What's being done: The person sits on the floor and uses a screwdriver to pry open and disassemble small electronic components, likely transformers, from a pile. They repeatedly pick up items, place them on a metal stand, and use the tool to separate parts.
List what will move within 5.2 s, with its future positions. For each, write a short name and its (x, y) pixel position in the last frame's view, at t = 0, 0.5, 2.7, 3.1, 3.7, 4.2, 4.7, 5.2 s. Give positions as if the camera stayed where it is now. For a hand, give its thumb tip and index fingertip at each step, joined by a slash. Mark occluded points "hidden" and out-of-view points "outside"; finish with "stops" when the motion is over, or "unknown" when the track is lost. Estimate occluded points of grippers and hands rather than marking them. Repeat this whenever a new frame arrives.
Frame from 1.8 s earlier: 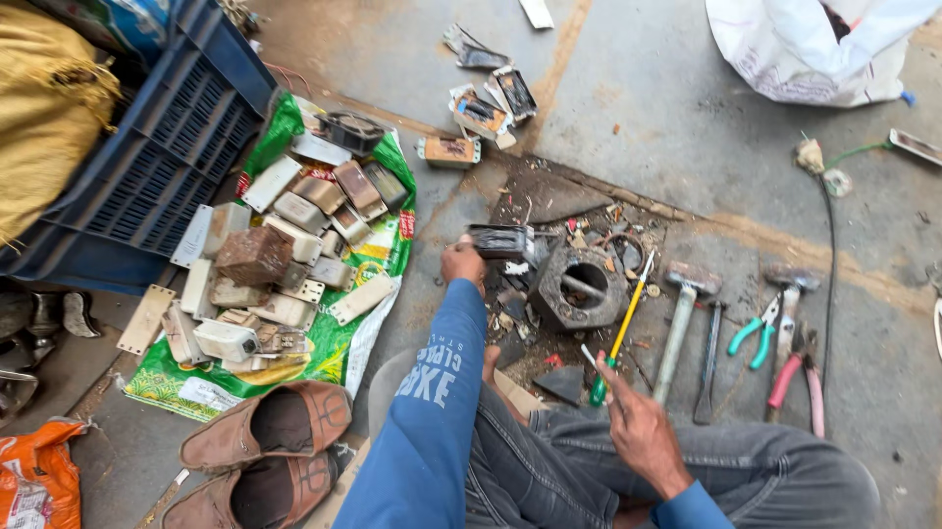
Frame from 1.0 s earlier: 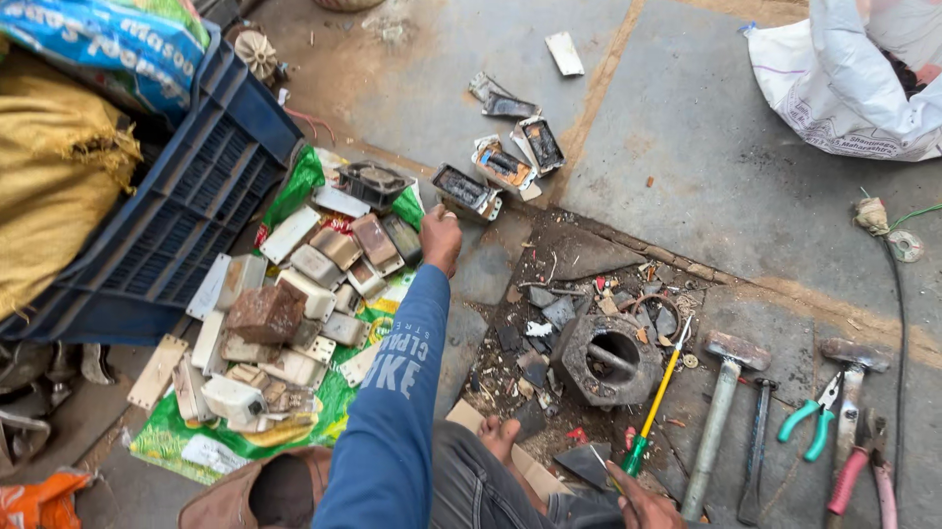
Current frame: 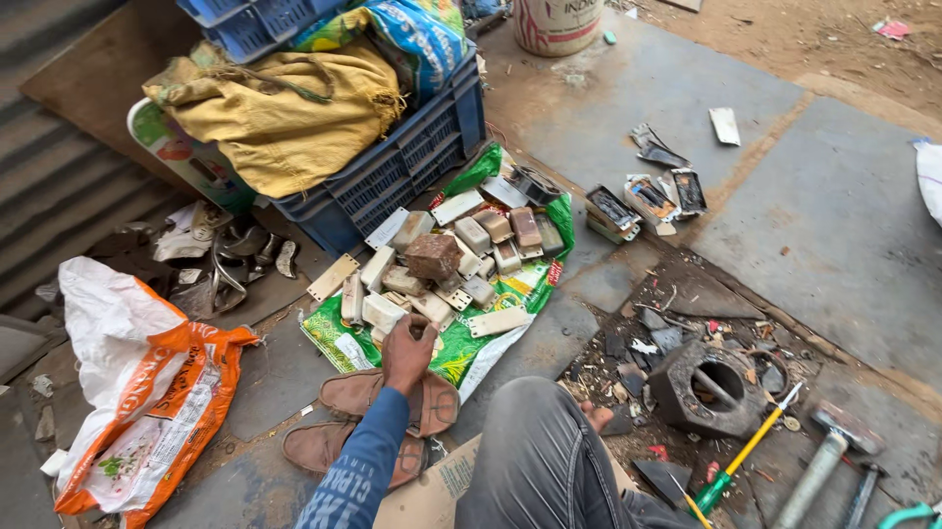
brown and cream metal choke: (524, 228) (524, 228) (532, 240) (613, 275) (657, 337) (682, 352) (694, 355) (697, 370)
thin metal choke cover plate: hidden hidden hidden (614, 271) (657, 338) (678, 355) (687, 360) (691, 374)
worn yellow-shaft screwdriver with dark green handle: hidden hidden hidden (703, 502) (719, 463) (779, 496) stops
left hand: (434, 324)/(424, 324) (426, 322)/(422, 305) (524, 255)/(540, 227) (589, 250)/(601, 262) (622, 300)/(652, 312) (658, 311)/(690, 333) (666, 318)/(699, 350) (678, 327)/(711, 356)

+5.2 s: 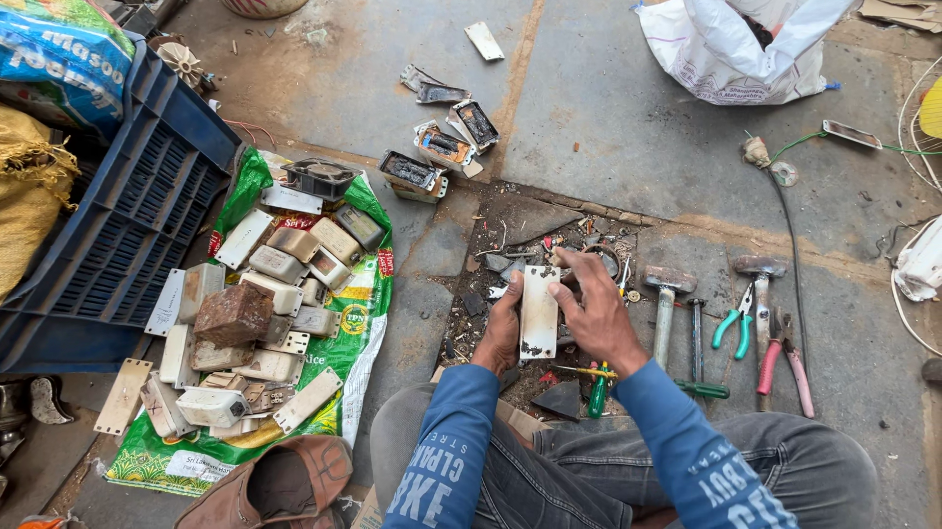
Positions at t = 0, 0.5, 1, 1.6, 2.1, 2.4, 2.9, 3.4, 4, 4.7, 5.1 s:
thin metal choke cover plate: (539, 313) (531, 295) (541, 318) (543, 319) (546, 310) (546, 303) (546, 302) (544, 301) (550, 303) (557, 302) (548, 298)
worn yellow-shaft screwdriver with dark green handle: (636, 379) (636, 379) (636, 379) (636, 379) (648, 383) (646, 384) (694, 399) (666, 401) (635, 355) (596, 393) (640, 396)
left hand: (512, 272)/(551, 283) (522, 279)/(516, 292) (529, 299)/(504, 307) (527, 301)/(505, 307) (534, 299)/(512, 314) (533, 291)/(517, 313) (536, 290)/(505, 278) (532, 291)/(503, 292) (533, 292)/(504, 299) (537, 295)/(512, 299) (528, 286)/(495, 297)
right hand: (551, 286)/(558, 255) (555, 325)/(571, 286) (705, 351)/(716, 347) (664, 396)/(658, 377) (690, 387)/(683, 372) (675, 406)/(676, 380) (736, 423)/(738, 404) (683, 458)/(666, 404) (688, 410)/(639, 357) (606, 474)/(600, 406) (658, 452)/(643, 403)

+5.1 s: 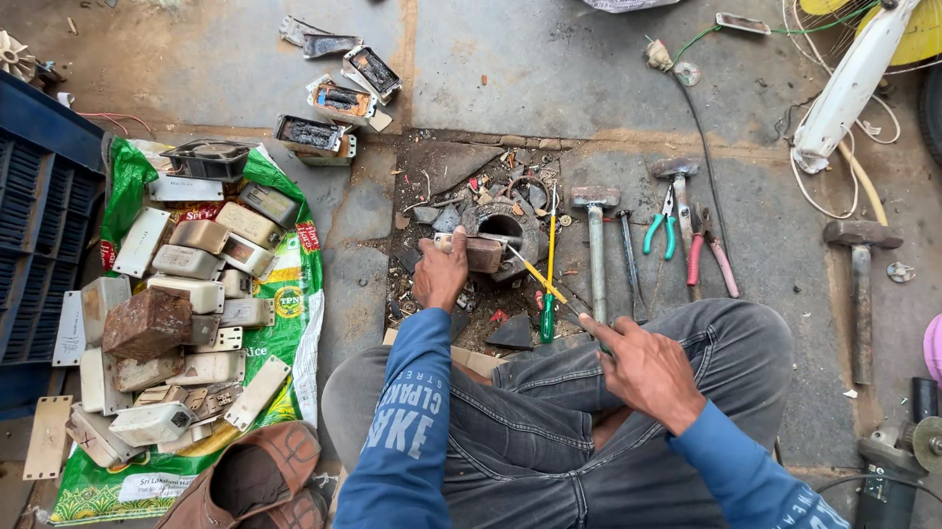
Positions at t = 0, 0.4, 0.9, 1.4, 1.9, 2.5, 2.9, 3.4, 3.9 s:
brown and cream metal choke: (477, 253) (474, 250) (473, 253) (470, 255) (463, 256) (457, 258) (458, 255) (463, 253) (472, 250)
worn yellow-shaft screwdriver with dark green handle: (565, 301) (554, 288) (558, 271) (525, 309) (561, 283) (524, 317) (538, 305) (551, 266) (582, 253)
left hand: (460, 230)/(432, 248) (455, 227)/(432, 246) (455, 229)/(431, 246) (453, 231)/(418, 242) (451, 230)/(417, 235) (445, 234)/(408, 239) (447, 230)/(423, 243) (463, 231)/(420, 232) (486, 247)/(459, 226)
right hand: (604, 356)/(584, 314) (599, 332)/(568, 294) (604, 295)/(569, 277) (547, 362)/(537, 324) (618, 317)/(579, 289) (537, 369)/(536, 333) (560, 353)/(550, 317) (577, 301)/(558, 272) (629, 278)/(600, 253)

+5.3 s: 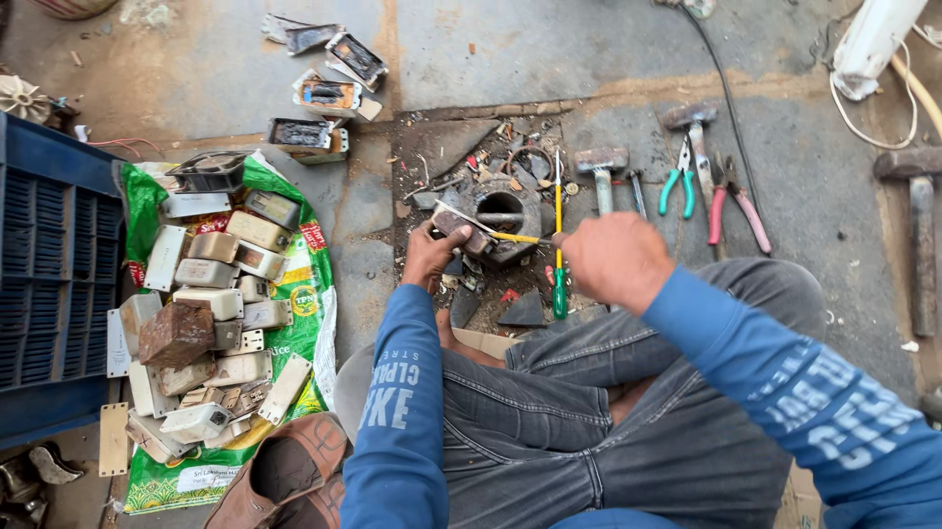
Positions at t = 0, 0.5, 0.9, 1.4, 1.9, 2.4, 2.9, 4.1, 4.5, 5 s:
brown and cream metal choke: (461, 229) (463, 227) (465, 219) (473, 220) (490, 214) (489, 220) (492, 217) (502, 209) (497, 208) (489, 217)
thin metal choke cover plate: (468, 219) (470, 214) (475, 210) (485, 209) (502, 200) hidden hidden hidden hidden hidden
worn yellow-shaft screwdriver with dark green handle: (548, 242) (566, 219) (557, 274) (553, 273) (550, 257) (559, 263) (567, 251) (574, 244) (557, 254) (572, 243)
left hand: (470, 231)/(454, 217) (469, 229)/(457, 214) (478, 226)/(447, 217) (485, 215)/(445, 215) (497, 217)/(473, 209) (480, 204)/(477, 196) (488, 203)/(483, 199) (514, 209)/(493, 201) (508, 205)/(489, 201) (470, 202)/(473, 188)
right hand: (568, 257)/(572, 255) (625, 226)/(581, 212) (607, 319)/(581, 276) (580, 322)/(566, 276) (571, 300)/(558, 258) (594, 324)/(577, 277) (600, 313)/(584, 267) (611, 304)/(591, 256) (581, 313)/(572, 266) (616, 301)/(594, 255)

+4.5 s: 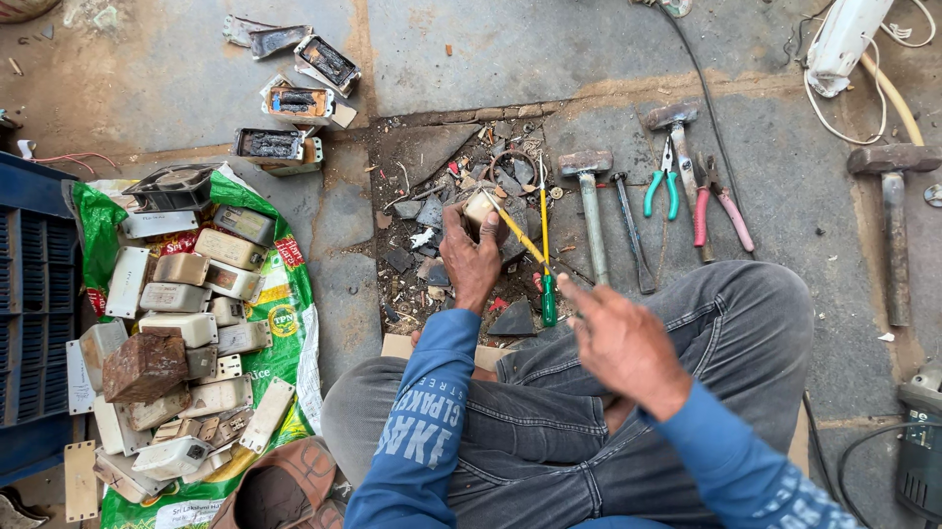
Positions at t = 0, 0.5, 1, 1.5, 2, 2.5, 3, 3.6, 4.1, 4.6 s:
brown and cream metal choke: (481, 216) (472, 225) (470, 227) (468, 224) (465, 225) (466, 226) (464, 224) (456, 228) (466, 228) (451, 228)
thin metal choke cover plate: hidden hidden hidden hidden hidden hidden hidden hidden (453, 199) (463, 215)
worn yellow-shaft screwdriver with dark green handle: (546, 264) (561, 253) (550, 254) (526, 286) (534, 272) (531, 274) (520, 274) (537, 285) (528, 275) (541, 282)
left hand: (492, 213)/(472, 209) (453, 210)/(455, 195) (456, 208)/(452, 206) (456, 210)/(452, 206) (454, 206)/(449, 203) (450, 207)/(448, 202) (450, 207)/(446, 204) (472, 213)/(443, 203) (473, 225)/(430, 191) (446, 222)/(426, 224)
right hand: (573, 324)/(562, 276) (608, 311)/(584, 265) (592, 307)/(572, 262) (542, 342)/(540, 303) (560, 328)/(549, 287) (552, 329)/(544, 288) (541, 328)/(534, 292) (566, 340)/(553, 298) (557, 322)/(546, 283) (567, 331)/(557, 291)

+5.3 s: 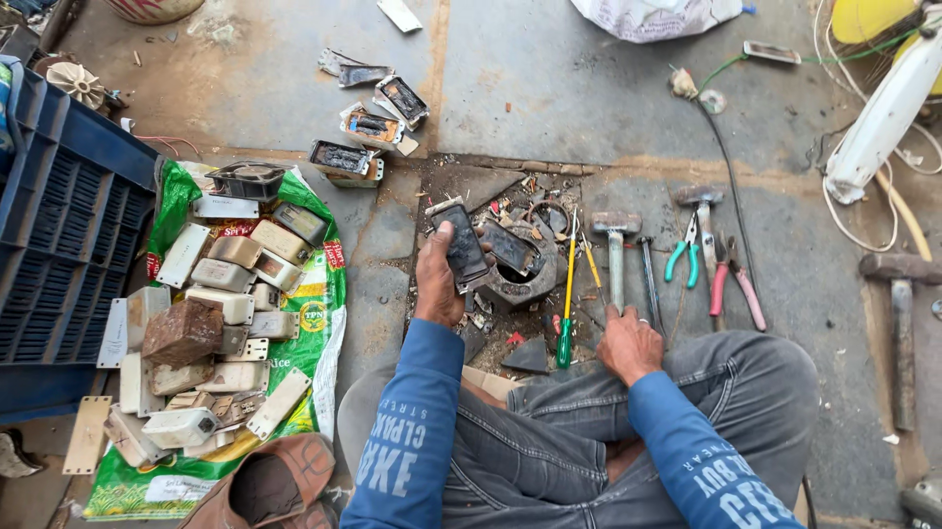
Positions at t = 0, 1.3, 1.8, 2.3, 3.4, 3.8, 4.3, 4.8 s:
brown and cream metal choke: (461, 244) (438, 234) (460, 225) (474, 229) (470, 232) stops
worn yellow-shaft screwdriver with dark green handle: (599, 285) (575, 312) stops
long yellow-shaft screwdriver with bright green handle: (570, 287) (570, 287) (570, 287) (570, 287) (575, 284) (577, 279) (597, 281) (549, 341)
left hand: (446, 230)/(465, 231) (425, 220)/(433, 219) (461, 233)/(461, 209) (484, 241)/(473, 213) (471, 225)/(455, 209) (424, 218)/(461, 216) (438, 215)/(470, 216) (434, 213)/(462, 211)
right hand: (604, 339)/(610, 307) (524, 208)/(536, 171) (645, 319)/(662, 311) (553, 330)/(581, 337) (555, 322)/(584, 324) (560, 316)/(589, 320) (613, 325)/(617, 307) (613, 412)/(593, 362)

